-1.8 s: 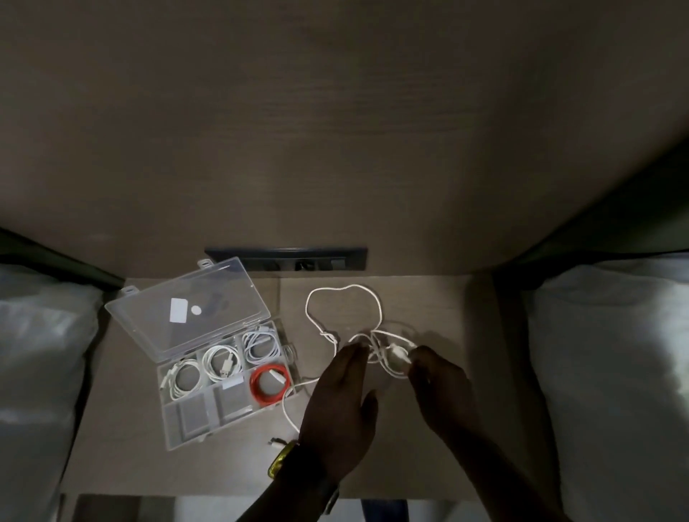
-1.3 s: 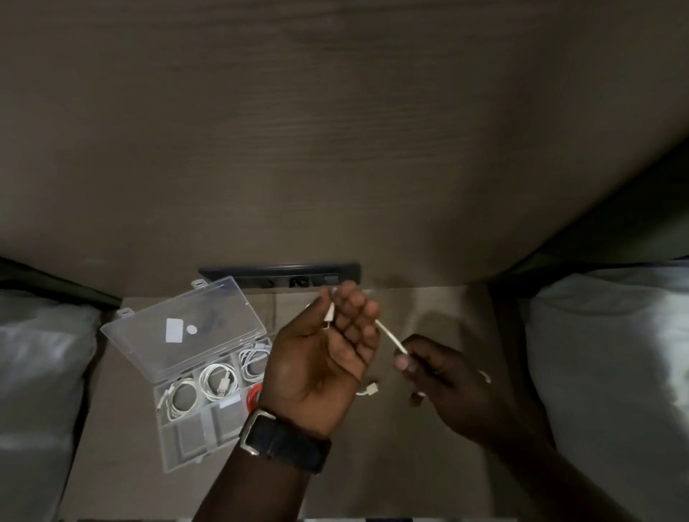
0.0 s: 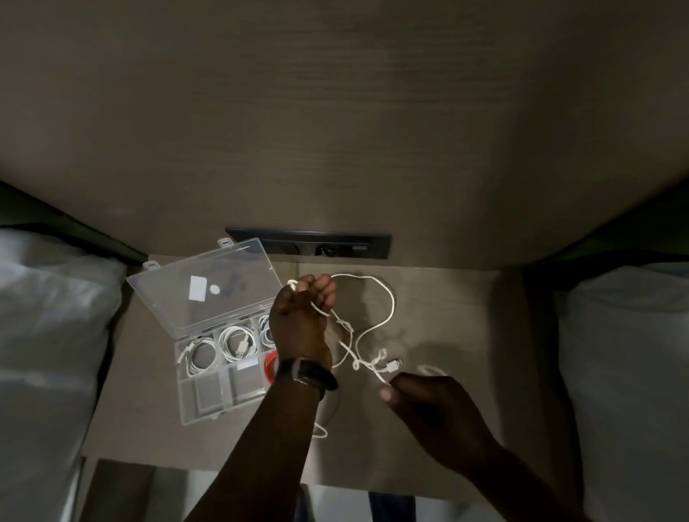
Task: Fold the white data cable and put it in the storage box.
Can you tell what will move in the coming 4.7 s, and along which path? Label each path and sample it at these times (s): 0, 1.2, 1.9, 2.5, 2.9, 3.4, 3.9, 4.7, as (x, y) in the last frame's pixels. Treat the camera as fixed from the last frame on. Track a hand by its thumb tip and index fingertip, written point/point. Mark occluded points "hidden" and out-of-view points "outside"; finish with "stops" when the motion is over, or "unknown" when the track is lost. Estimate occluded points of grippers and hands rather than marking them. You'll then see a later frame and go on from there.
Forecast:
white data cable: (347, 347) (346, 352) (352, 352) (348, 401) (297, 453) (190, 393) (175, 402) (180, 395)
left hand: (309, 283)/(317, 279) (319, 309)/(331, 304) (335, 333)/(343, 361) (353, 358)/(361, 408) (316, 382)/(323, 422) (180, 383)/(195, 372) (184, 396)/(186, 383) (201, 414)/(201, 384)
right hand: (384, 388)/(407, 410) (365, 386)/(358, 386) (408, 303)/(410, 291) (361, 384)/(367, 393) (311, 433)/(313, 416) (200, 380)/(211, 374) (198, 386)/(200, 386) (218, 433)/(220, 403)

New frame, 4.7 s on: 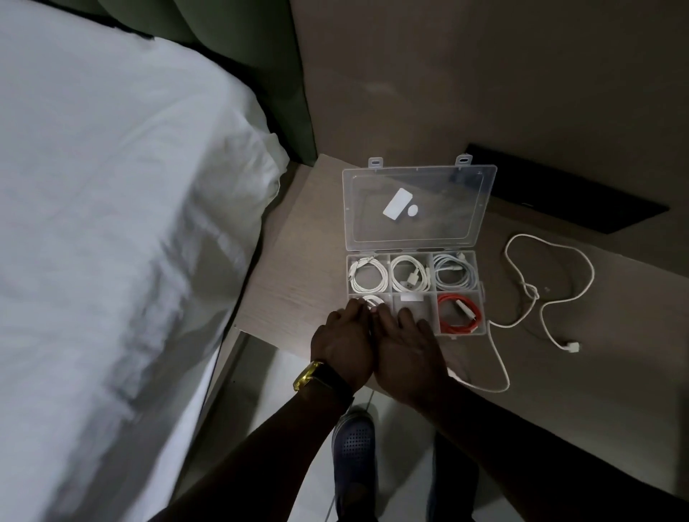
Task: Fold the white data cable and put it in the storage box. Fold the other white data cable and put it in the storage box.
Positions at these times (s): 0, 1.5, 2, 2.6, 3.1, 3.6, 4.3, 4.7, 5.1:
white data cable: (371, 306) (364, 317) (368, 320) (363, 323) (355, 324) stops
white data cable: (533, 292) (533, 292) (533, 292) (533, 292) (533, 292) (533, 292) (535, 293) (602, 322) (596, 374)
left hand: (372, 331)/(370, 302) (363, 336)/(366, 310) (365, 335)/(367, 310) (365, 329)/(360, 317) (347, 335)/(341, 320) (359, 326)/(345, 313) (476, 382)/(475, 358) (632, 431)/(639, 469) (648, 325)/(681, 341)
right hand: (383, 354)/(381, 327) (376, 343)/(369, 307) (390, 337)/(376, 308) (379, 320)/(367, 299) (373, 319)/(368, 321) (372, 322)/(365, 314) (510, 364)/(500, 365) outside unknown

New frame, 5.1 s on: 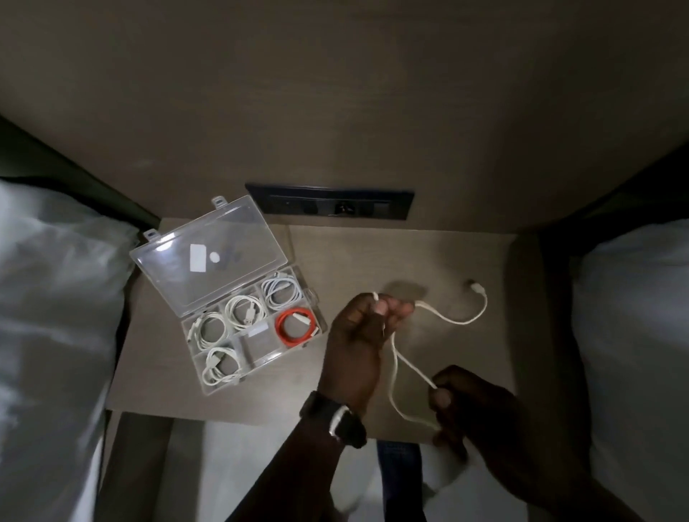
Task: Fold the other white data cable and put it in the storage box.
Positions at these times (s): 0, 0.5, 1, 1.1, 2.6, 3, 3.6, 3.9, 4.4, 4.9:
white data cable: (401, 350) (393, 358) (399, 322) (371, 324) (362, 353) (373, 423) (270, 355) (264, 337) (274, 341) (272, 341)
left hand: (383, 304)/(400, 311) (354, 271)/(367, 268) (379, 293)/(398, 298) (348, 287)/(365, 285) (372, 360)/(381, 375) (365, 384)/(365, 403) (238, 341)/(243, 343) (240, 351)/(242, 325) (251, 364)/(244, 338) (261, 364)/(244, 337)

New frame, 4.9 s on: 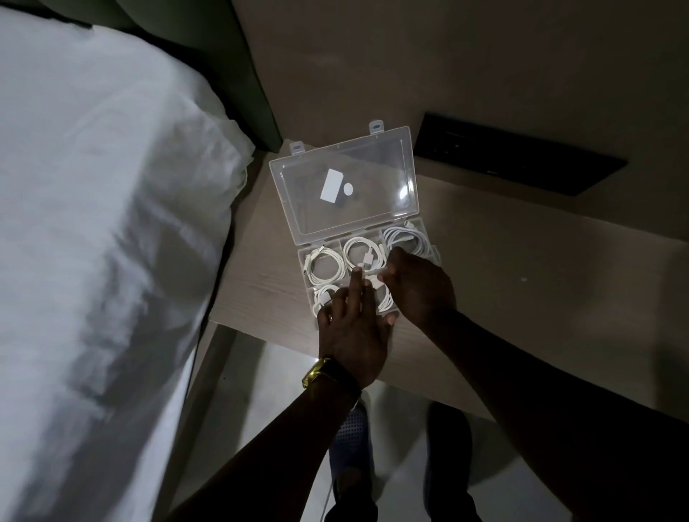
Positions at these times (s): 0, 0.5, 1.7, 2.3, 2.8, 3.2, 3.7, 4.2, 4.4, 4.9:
white data cable: (380, 294) (377, 297) (371, 303) (372, 293) (372, 292) (372, 293) (376, 303) (374, 306) (368, 307) (370, 298)
left hand: (389, 314)/(367, 282) (386, 318)/(365, 282) (350, 300)/(356, 288) (358, 294)/(360, 287) (353, 285)/(354, 277) (367, 289)/(363, 282) (368, 311)/(372, 291) (364, 309)/(369, 298) (364, 319)/(360, 288) (371, 326)/(374, 304)
right hand: (381, 271)/(395, 269) (386, 284)/(389, 282) (382, 295)/(366, 292) (382, 295)/(382, 304) (386, 295)/(387, 304) (384, 304)/(381, 304) (380, 303)/(376, 297) (387, 300)/(374, 298) (380, 307)/(369, 294) (385, 323)/(379, 295)

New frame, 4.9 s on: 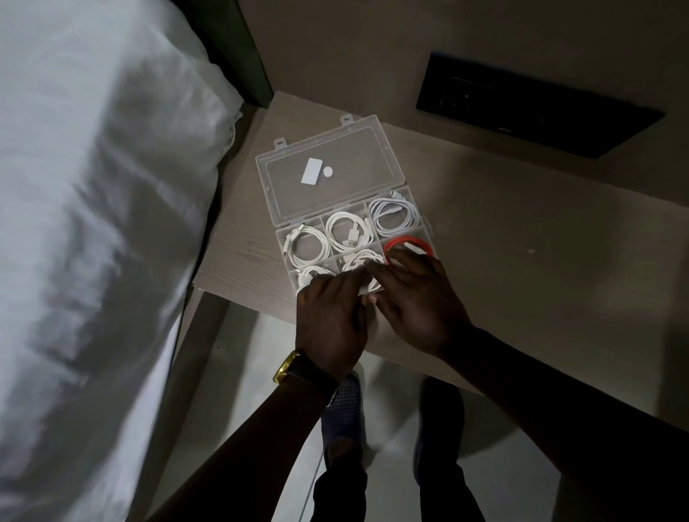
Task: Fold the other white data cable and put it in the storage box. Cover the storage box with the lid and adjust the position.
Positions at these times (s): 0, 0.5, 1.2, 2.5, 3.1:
white data cable: (311, 278) (314, 290) (318, 306) (405, 226) (467, 173)
white data cable: (363, 267) (362, 272) (369, 299) (444, 246) (472, 203)
clear plastic storage box with hinged lid: (349, 229) (349, 229) (357, 270) (458, 206) (534, 152)
left hand: (363, 297)/(367, 273) (323, 262)/(324, 246) (281, 268)/(285, 256) (402, 278)/(388, 180) (429, 217)/(432, 132)
right hand: (379, 294)/(373, 263) (388, 251)/(387, 229) (433, 196)/(412, 207) (472, 280)/(504, 216) (489, 242)/(541, 174)

